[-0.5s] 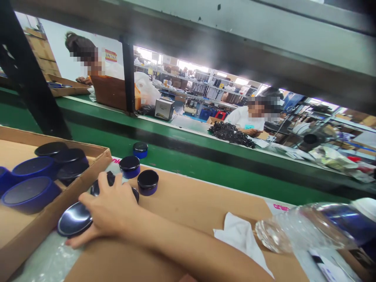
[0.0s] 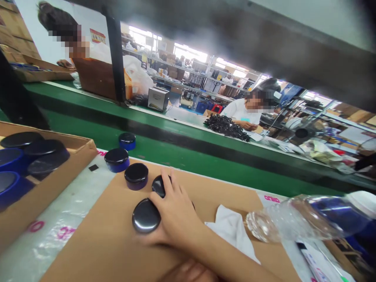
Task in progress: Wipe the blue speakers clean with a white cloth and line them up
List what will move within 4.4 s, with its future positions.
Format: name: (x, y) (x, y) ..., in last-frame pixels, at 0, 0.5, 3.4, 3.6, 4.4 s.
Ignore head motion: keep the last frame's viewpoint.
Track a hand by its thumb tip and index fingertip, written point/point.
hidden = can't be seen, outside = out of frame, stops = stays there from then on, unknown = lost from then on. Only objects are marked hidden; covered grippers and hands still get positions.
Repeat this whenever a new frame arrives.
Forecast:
blue speaker with black top: (147, 218) (226, 251) (221, 261) (215, 251) (222, 240)
blue speaker with black top: (162, 187) (168, 178) stops
blue speaker with black top: (189, 208) (191, 210) (166, 199) stops
right hand: (127, 253)/(149, 203) outside/(215, 222) (234, 273)/(209, 225) outside/(215, 215) (246, 229)/(225, 220)

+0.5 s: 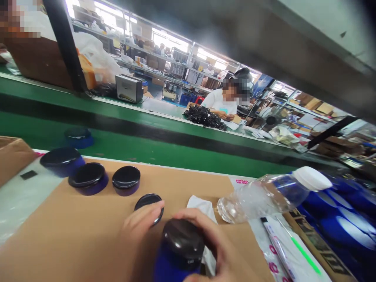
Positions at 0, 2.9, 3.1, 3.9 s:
blue speaker with black top: (179, 251) (180, 259) (174, 250) (179, 238)
blue speaker with black top: (149, 210) (121, 202) stops
left hand: (149, 238)/(164, 209) (160, 264)/(176, 235) (175, 274)/(176, 224) (181, 241)/(188, 233)
right hand: outside/(174, 219) (186, 273)/(172, 222) outside/(180, 209) (205, 221)/(187, 214)

